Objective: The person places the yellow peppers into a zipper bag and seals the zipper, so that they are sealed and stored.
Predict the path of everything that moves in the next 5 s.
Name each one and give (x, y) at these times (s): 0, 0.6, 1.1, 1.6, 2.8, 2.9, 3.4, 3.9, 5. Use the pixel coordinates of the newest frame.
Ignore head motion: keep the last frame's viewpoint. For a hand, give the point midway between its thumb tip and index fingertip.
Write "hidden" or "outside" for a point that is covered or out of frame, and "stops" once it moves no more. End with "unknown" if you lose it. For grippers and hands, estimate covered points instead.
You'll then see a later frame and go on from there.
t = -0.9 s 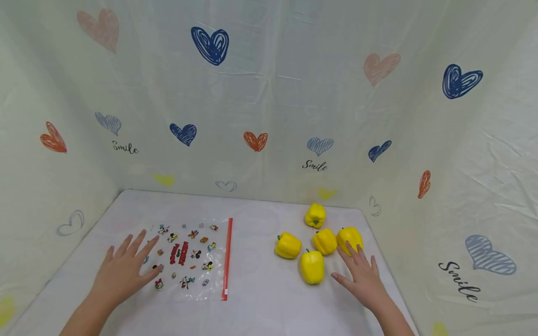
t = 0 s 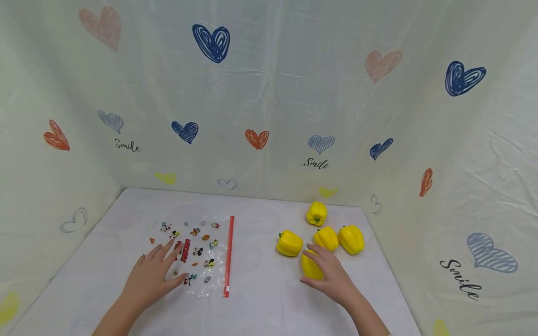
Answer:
clear cartoon-print zipper bag: (183, 252) (183, 252) (183, 252) (186, 251) (208, 249) (210, 250) (214, 251) (214, 251) (218, 243)
left hand: (178, 266) (195, 273) (194, 278) (199, 281) (205, 287) (205, 287) (204, 289) (199, 286) (183, 265)
right hand: (299, 268) (276, 274) (258, 277) (245, 272) (240, 260) (240, 259) (236, 264) (231, 268) (230, 266)

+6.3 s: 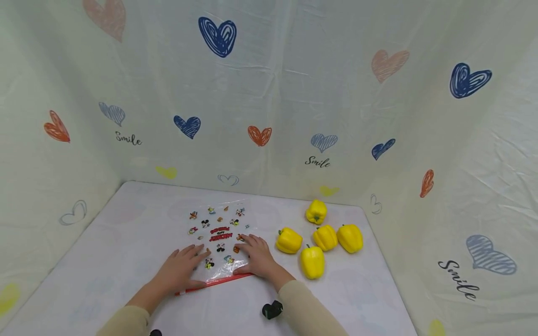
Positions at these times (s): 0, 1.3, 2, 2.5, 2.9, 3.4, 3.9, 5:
right hand: (229, 261) (226, 266) (225, 263) (225, 260) (225, 260) (223, 269) (225, 272) (230, 279)

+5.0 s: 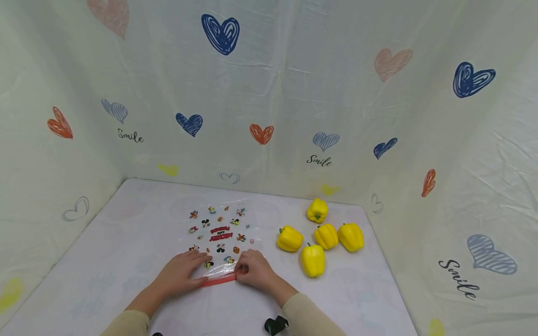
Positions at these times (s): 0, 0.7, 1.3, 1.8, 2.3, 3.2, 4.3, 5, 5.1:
clear cartoon-print zipper bag: (219, 237) (222, 236) (224, 236) (226, 233) (228, 230) (232, 227) stops
left hand: (205, 272) (207, 262) (209, 264) (212, 260) (213, 255) (218, 251) stops
right hand: (231, 276) (234, 257) (235, 245) (236, 240) (254, 235) (299, 241) (314, 256) stops

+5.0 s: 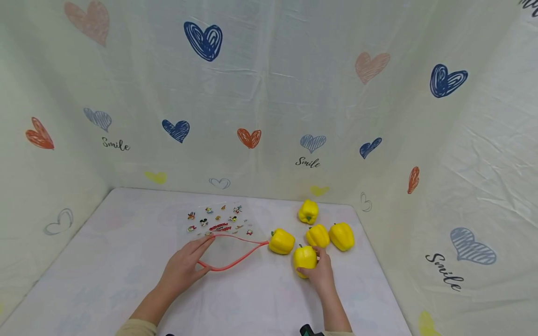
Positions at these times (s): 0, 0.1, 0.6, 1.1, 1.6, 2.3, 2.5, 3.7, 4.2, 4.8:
yellow bell pepper: (305, 260) (305, 260) (305, 259) (289, 257) (273, 259) (247, 265) (243, 266) (237, 265) (233, 267) (231, 266)
left hand: (208, 256) (208, 256) (208, 256) (208, 257) (208, 257) (211, 261) (212, 263) (215, 269) stops
right hand: (305, 261) (305, 260) (305, 259) (289, 257) (272, 258) (244, 263) (239, 264) (231, 263) (227, 266) (228, 271)

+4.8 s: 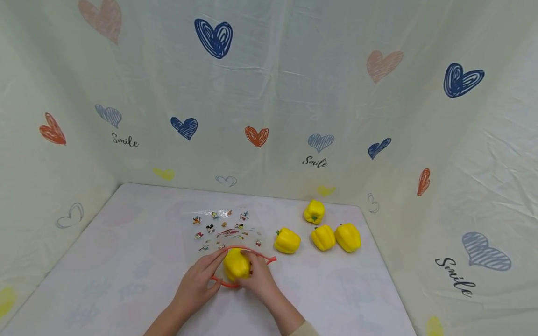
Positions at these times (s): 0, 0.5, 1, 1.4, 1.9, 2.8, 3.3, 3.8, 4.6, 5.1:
clear cartoon-print zipper bag: (227, 238) (227, 237) (228, 235) (227, 233) (226, 231) (237, 229) stops
yellow bell pepper: (237, 264) (236, 254) (236, 245) (236, 239) (236, 235) (241, 238) stops
left hand: (221, 269) (221, 270) (219, 270) (218, 268) (217, 266) (217, 261) stops
right hand: (233, 269) (233, 258) (234, 249) (232, 242) (232, 239) (235, 257) (249, 258) (267, 257) (288, 246) (288, 243)

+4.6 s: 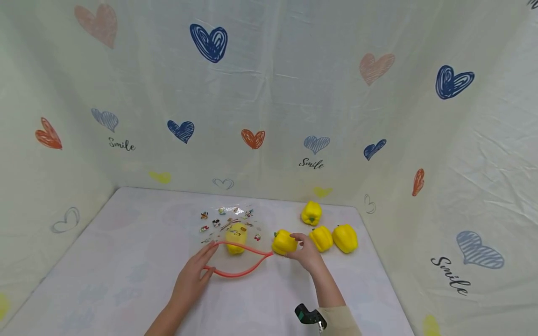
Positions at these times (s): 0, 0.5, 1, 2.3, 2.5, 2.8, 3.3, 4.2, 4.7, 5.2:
yellow bell pepper: (284, 243) (285, 243) (285, 243) (287, 245) (288, 249) (290, 254) (293, 257) (276, 265) (255, 273) (244, 273)
right hand: (285, 247) (285, 245) (286, 244) (287, 247) (289, 249) (292, 253) (293, 258) (277, 266) (255, 272) (244, 270)

